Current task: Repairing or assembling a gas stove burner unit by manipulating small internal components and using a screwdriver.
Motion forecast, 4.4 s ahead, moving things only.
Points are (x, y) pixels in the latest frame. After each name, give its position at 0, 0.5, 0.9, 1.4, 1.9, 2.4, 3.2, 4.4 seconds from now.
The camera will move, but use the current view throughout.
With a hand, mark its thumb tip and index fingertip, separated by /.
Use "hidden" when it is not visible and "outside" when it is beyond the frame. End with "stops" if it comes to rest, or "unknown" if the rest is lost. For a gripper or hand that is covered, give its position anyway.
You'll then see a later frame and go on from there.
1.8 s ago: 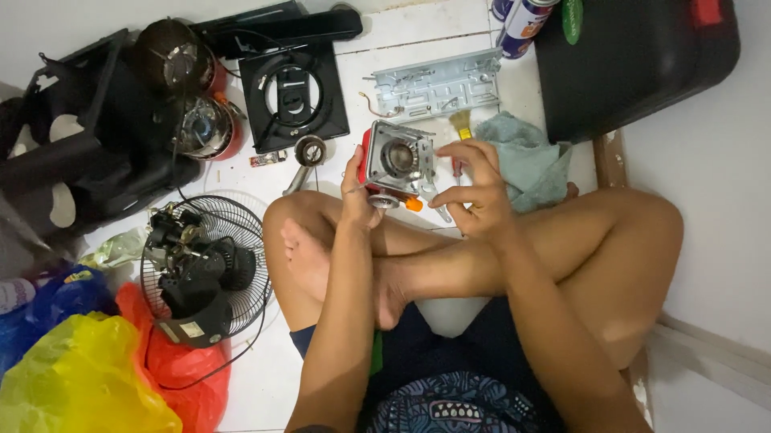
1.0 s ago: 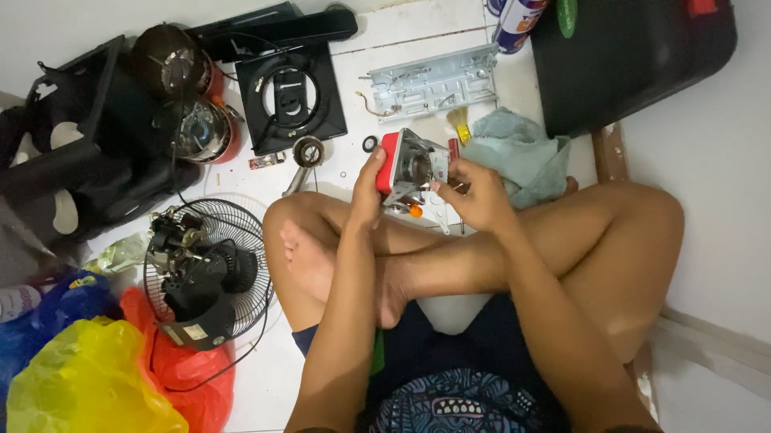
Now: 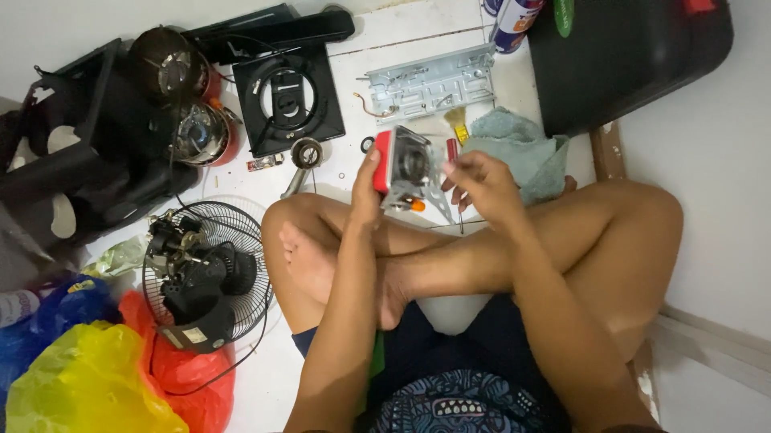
red and silver portable gas stove: (404, 166) (395, 159) (409, 169) (410, 173) (429, 204) (434, 197) (399, 159) (408, 170)
left hand: (374, 151)/(381, 138) (363, 155)/(364, 130) (368, 161)/(388, 156) (365, 152)/(394, 154) (403, 166)/(426, 182) (416, 173)/(423, 170) (363, 150)/(382, 148) (398, 172)/(390, 132)
right hand: (445, 164)/(451, 169) (426, 192)/(423, 199) (437, 178)/(451, 157) (472, 151)/(477, 144) (473, 161)/(480, 152) (487, 139)/(481, 168) (406, 205)/(420, 182) (452, 167)/(454, 162)

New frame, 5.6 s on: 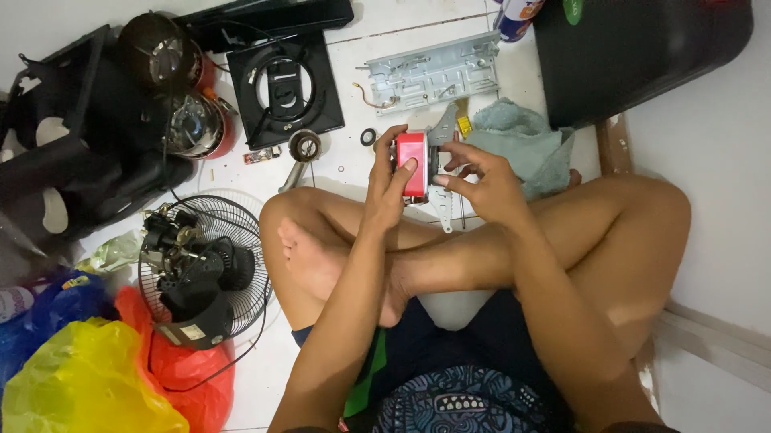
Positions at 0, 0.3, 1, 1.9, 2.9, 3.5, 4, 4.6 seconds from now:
left hand: (413, 161)/(404, 127) (417, 164)/(408, 127) (415, 167)/(407, 128) (416, 168)/(407, 129) (419, 174)/(413, 131) (409, 170)/(407, 129) (394, 161)/(392, 125) (419, 175)/(412, 132)
right hand: (440, 183)/(445, 147) (440, 176)/(445, 151) (437, 179)/(446, 152) (438, 178)/(446, 155) (443, 169)/(453, 170) (457, 160)/(453, 166) (435, 172)/(441, 142) (446, 159)/(461, 165)

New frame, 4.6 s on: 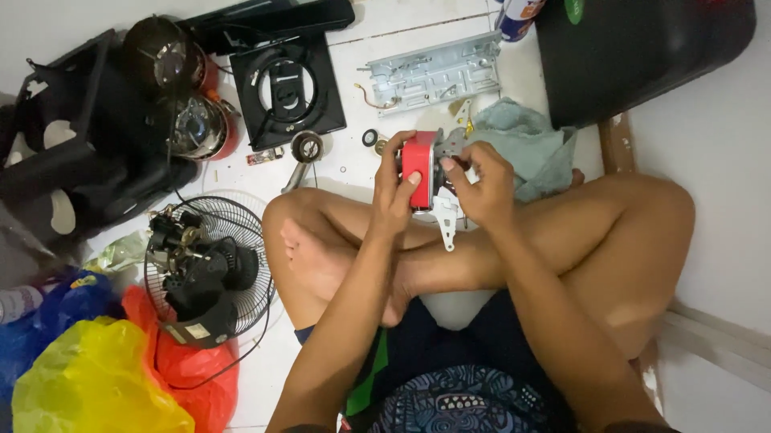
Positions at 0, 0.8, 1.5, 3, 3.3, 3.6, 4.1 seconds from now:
red and silver portable gas stove: (425, 172) (417, 172) (422, 168) (404, 160) (412, 163) (404, 161) (404, 163)
left hand: (417, 176)/(410, 133) (405, 174)/(401, 133) (413, 173)/(403, 133) (394, 168)/(381, 129) (401, 169)/(390, 129) (396, 169)/(380, 128) (396, 172)/(383, 129)
right hand: (443, 160)/(459, 166) (439, 172)/(453, 145) (437, 180)/(448, 161) (452, 178)/(423, 164) (458, 167)/(431, 142) (450, 170)/(421, 157) (448, 164)/(426, 158)

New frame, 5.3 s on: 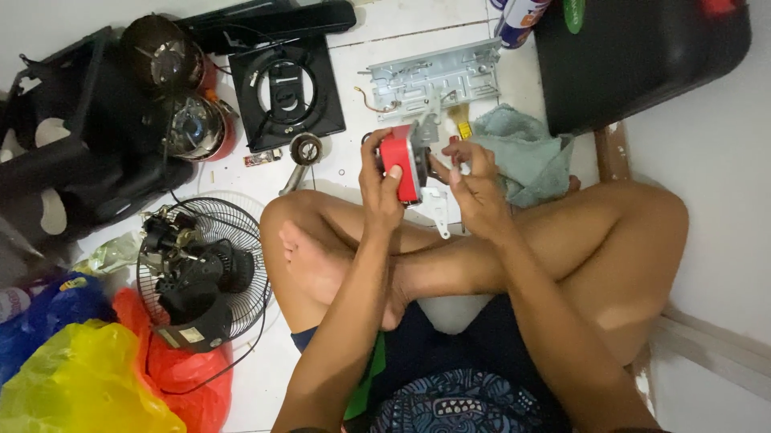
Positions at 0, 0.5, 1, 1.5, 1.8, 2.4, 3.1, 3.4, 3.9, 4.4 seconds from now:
left hand: (396, 169)/(386, 130) (402, 170)/(393, 130) (395, 169)/(386, 130) (386, 172)/(386, 133) (391, 175)/(391, 136) (405, 177)/(396, 136) (368, 177)/(391, 168) (365, 158)/(411, 153) (372, 163)/(413, 162) (371, 168)/(408, 165)
right hand: (451, 167)/(427, 155) (458, 155)/(441, 133) (453, 175)/(429, 158) (448, 185)/(427, 162) (446, 185)/(428, 167) (459, 182)/(436, 164) (452, 184)/(450, 164) (458, 163)/(452, 147) (450, 144)/(451, 130) (451, 144)/(453, 134)

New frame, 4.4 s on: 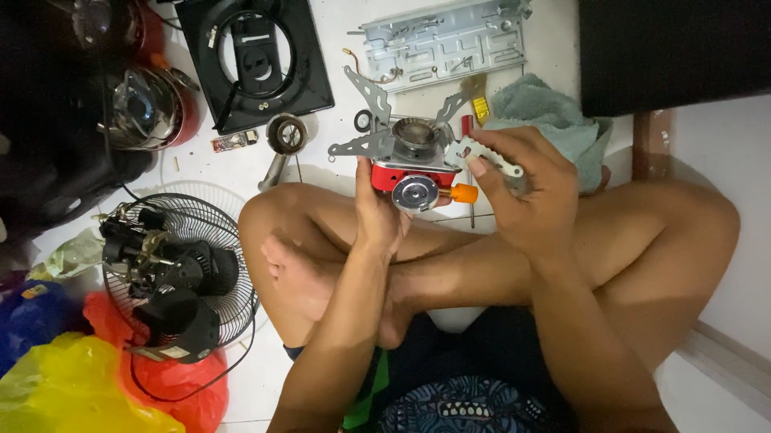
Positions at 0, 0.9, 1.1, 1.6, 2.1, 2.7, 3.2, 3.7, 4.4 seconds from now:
red and silver portable gas stove: (414, 160) (438, 177) (444, 177) (450, 175) (421, 173) (416, 172) (426, 175) (424, 181) (426, 183)
left hand: (354, 153)/(403, 141) (435, 185)/(417, 130) (443, 189)/(420, 133) (452, 199)/(428, 137) (414, 198)/(387, 138) (406, 198)/(384, 135) (407, 199)/(398, 131) (403, 203)/(407, 133) (403, 193)/(402, 137)
right hand: (471, 152)/(474, 134) (465, 174)/(469, 163) (467, 177)/(465, 168) (470, 186)/(468, 181) (444, 191)/(437, 176) (444, 193)/(438, 166) (451, 190)/(459, 154) (430, 208)/(451, 164) (436, 202)/(454, 169)

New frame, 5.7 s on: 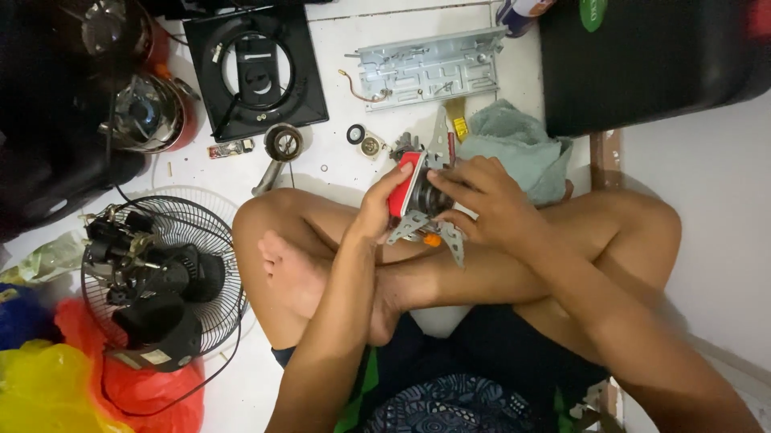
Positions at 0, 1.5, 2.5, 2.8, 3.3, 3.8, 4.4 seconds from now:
red and silver portable gas stove: (418, 191) (419, 173) (431, 179) (433, 178) (409, 141) (418, 140) (422, 145)
left hand: (404, 169)/(416, 163) (405, 162)/(424, 132) (432, 171)/(441, 134) (440, 167)/(439, 127) (401, 118)/(388, 114) (422, 128)/(399, 107) (424, 139)/(395, 106)
right hand: (431, 212)/(426, 174) (437, 202)/(447, 143) (414, 184)/(449, 154) (426, 177)/(451, 140) (460, 164)/(475, 146) (442, 150)/(451, 155) (458, 143)/(454, 168)

